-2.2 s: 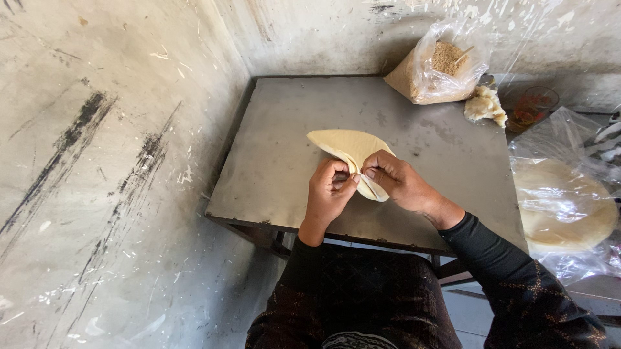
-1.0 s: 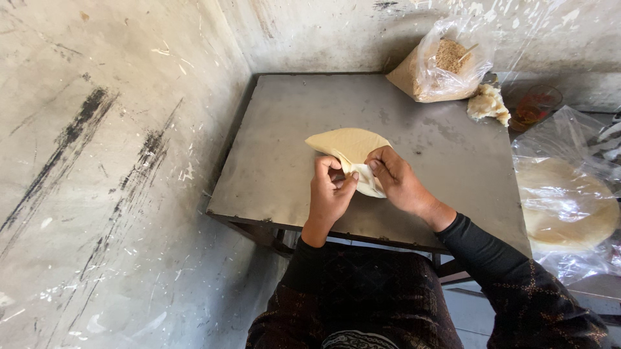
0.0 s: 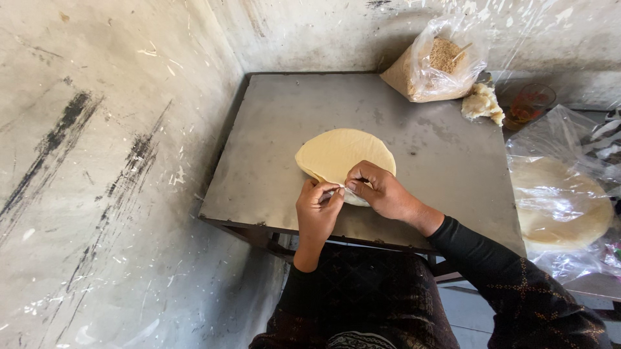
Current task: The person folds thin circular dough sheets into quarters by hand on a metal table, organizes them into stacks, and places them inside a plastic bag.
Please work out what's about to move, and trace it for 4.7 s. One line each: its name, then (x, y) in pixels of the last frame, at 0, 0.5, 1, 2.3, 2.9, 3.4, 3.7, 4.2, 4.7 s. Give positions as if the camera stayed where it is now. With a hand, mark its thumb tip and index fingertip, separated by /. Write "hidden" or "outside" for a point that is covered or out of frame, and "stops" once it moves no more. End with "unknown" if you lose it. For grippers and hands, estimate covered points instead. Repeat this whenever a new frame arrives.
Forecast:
stack of round dough sheets: (344, 157) (344, 157) (345, 157) (344, 158) (343, 158) (344, 160) (344, 167) (345, 160) (397, 108)
left hand: (343, 190)/(340, 186) (344, 192)/(340, 188) (343, 193)/(339, 190) (346, 189)/(338, 190) (344, 191)/(336, 195) (348, 193)/(341, 197) (346, 193)/(336, 194) (319, 169)/(297, 155) (389, 127)/(384, 117)
right hand: (350, 185)/(349, 185) (350, 185)/(350, 185) (354, 178)/(351, 182) (355, 182)/(351, 183) (355, 179)/(351, 175) (357, 170)/(358, 168) (364, 161)/(366, 162) (347, 199)/(346, 193) (398, 123)/(396, 123)

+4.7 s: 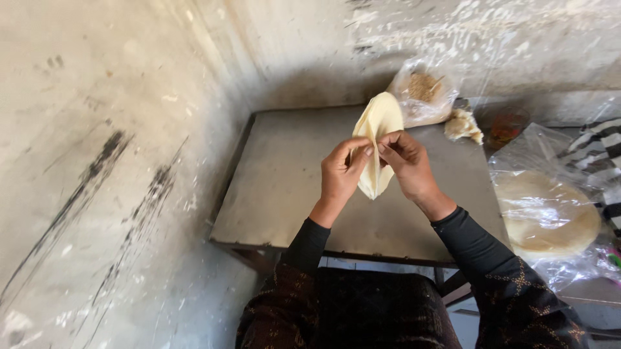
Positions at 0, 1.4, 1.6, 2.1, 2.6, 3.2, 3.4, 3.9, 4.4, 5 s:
stack of round dough sheets: (378, 134) (391, 157) (389, 158) (388, 159) (379, 160) (378, 160) (377, 160) (378, 162) (374, 163) (370, 164)
left hand: (372, 150)/(367, 142) (370, 194)/(367, 191) (367, 196)/(366, 192) (366, 197)/(366, 193) (362, 198)/(361, 195) (361, 197)/(360, 193) (359, 198)/(358, 193) (359, 200)/(355, 195) (356, 203)/(354, 197) (352, 204)/(349, 201)
right hand: (381, 146)/(380, 146) (378, 194)/(375, 189) (378, 195)/(373, 189) (376, 197)/(378, 192) (373, 196)/(372, 192) (370, 195)/(368, 190) (369, 198)/(369, 191) (372, 199)/(373, 195) (372, 196)/(369, 193) (368, 195)/(368, 192)

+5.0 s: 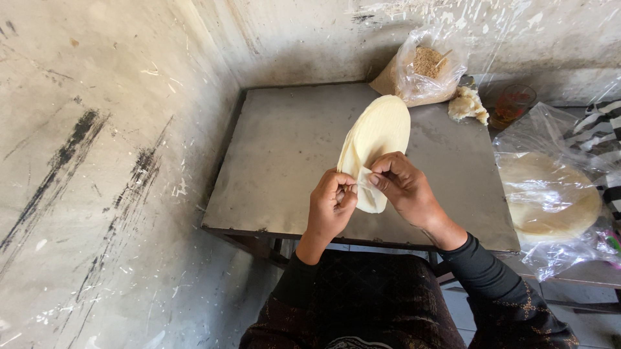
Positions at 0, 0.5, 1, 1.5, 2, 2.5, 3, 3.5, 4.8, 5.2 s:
stack of round dough sheets: (375, 145) (353, 157) (348, 164) (352, 165) (342, 183) (343, 185) (355, 178) (348, 199) (315, 172) (325, 179)
thin round dough sheet: hidden hidden hidden hidden hidden hidden hidden hidden (389, 161) (417, 163)
left hand: (354, 189)/(350, 186) (346, 176)/(317, 153) (344, 188)/(315, 165) (349, 201)/(320, 177) (326, 212)/(310, 196) (325, 207)/(316, 197) (340, 215)/(328, 208) (328, 209)/(306, 191) (278, 156)/(286, 163) (285, 160)/(291, 167)
right hand: (372, 180)/(371, 176) (353, 185)/(358, 180) (365, 178)/(371, 175) (358, 187)/(357, 177) (330, 214)/(329, 210) (354, 195)/(356, 184) (328, 228)/(341, 197) (356, 211)/(355, 206) (409, 126)/(416, 125) (443, 132)/(452, 131)

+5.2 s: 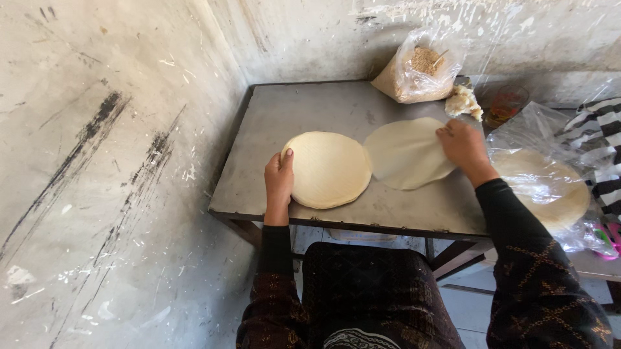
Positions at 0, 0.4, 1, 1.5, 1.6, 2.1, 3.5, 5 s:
stack of round dough sheets: (326, 170) (329, 162) (327, 160) (327, 160) (327, 160) (320, 155) (328, 169) (334, 172)
thin round dough sheet: hidden hidden hidden hidden hidden (334, 173) (347, 147) (429, 145)
left hand: (289, 150)/(294, 158) (290, 157)/(299, 152) (293, 159)/(301, 151) (293, 159)/(302, 153) (294, 158)/(302, 153) (322, 182)/(302, 147) (304, 171)/(299, 152) (302, 167)/(295, 149)
right hand: (438, 130)/(446, 129) (413, 151)/(426, 129) (343, 192)/(342, 187) (347, 188)/(349, 187) (347, 185)/(348, 184) (345, 156)/(343, 152) (374, 104)/(381, 107) (454, 115)/(460, 116)

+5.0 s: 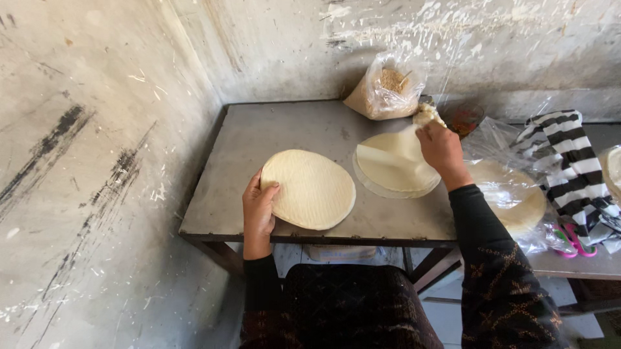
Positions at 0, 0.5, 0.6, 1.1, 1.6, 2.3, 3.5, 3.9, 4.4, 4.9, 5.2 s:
stack of round dough sheets: (309, 189) (293, 185) (297, 187) (306, 189) stops
thin round dough sheet: (398, 160) (367, 208) (372, 213) (395, 165) (365, 160) (396, 164) (392, 160) (391, 158) (392, 162) stops
left hand: (276, 185)/(269, 167) (275, 187)/(268, 167) (274, 186)/(267, 167) (276, 186)/(268, 167) (275, 185)/(267, 166) (275, 187)/(267, 168) (275, 186)/(268, 167) (275, 186)/(267, 168) (275, 186)/(268, 168) (263, 180)/(274, 170) (268, 187)/(275, 175)
right hand: (418, 132)/(423, 132) (350, 163)/(349, 165) (347, 161)/(349, 163) (404, 132)/(409, 130) (347, 121)/(346, 126) (416, 135)/(421, 135) (403, 191)/(404, 184) (405, 183)/(406, 179) (400, 191)/(396, 183) (309, 201)/(305, 190) (279, 202)/(278, 188)

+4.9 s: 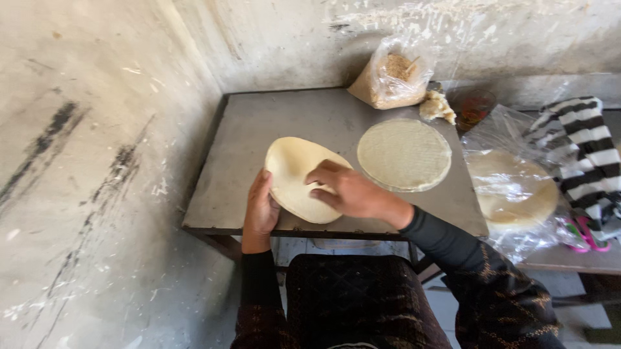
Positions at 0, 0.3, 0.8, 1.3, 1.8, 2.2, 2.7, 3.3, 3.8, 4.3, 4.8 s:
stack of round dough sheets: (307, 179) (309, 181) (314, 180) (317, 180) stops
left hand: (266, 174)/(277, 163) (272, 181)/(279, 168) (281, 179)/(285, 180) (285, 179)/(285, 183) (291, 185)/(285, 175) (291, 184)/(281, 178) (294, 189)/(295, 186) (300, 192)/(296, 190) stops
right hand: (315, 196)/(311, 185) (284, 197)/(282, 182) (291, 204)/(297, 189) (293, 200)/(297, 192) (301, 184)/(300, 183) (303, 180)/(300, 182) (301, 189)/(302, 189) stops

